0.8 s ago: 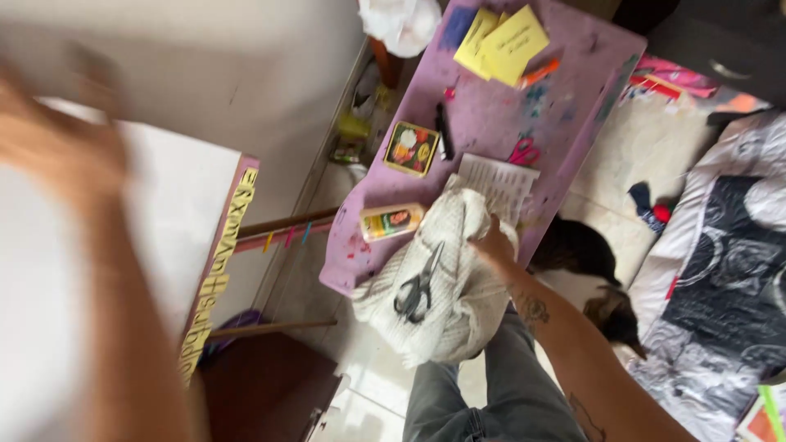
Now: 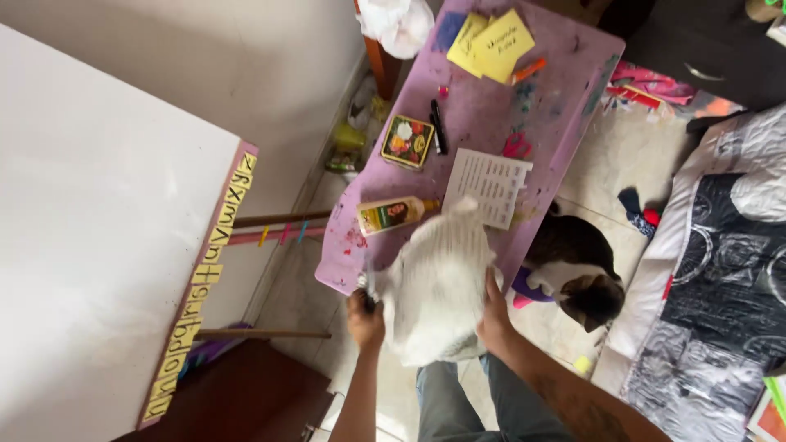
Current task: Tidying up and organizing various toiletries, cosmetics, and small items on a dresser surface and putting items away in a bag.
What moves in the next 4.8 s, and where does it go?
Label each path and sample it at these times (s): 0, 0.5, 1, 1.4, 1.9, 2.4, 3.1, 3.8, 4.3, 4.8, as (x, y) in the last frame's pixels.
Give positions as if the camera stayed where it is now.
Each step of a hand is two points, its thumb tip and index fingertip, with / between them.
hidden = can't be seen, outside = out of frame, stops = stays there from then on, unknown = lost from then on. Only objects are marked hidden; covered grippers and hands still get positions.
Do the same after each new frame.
cream knitted sweater: (438, 285) (498, 380) (586, 389) (785, 392) outside outside outside outside outside hidden
large gray-handled scissors: (367, 285) (401, 255) (445, 308) (445, 308) (445, 308) (445, 308) hidden hidden hidden hidden
left hand: (383, 295)/(370, 282) (402, 258)/(379, 248) (540, 345)/(541, 318) outside (690, 134)/(687, 135) outside outside outside unknown
right hand: (488, 273)/(469, 270) (565, 402)/(518, 379) unknown

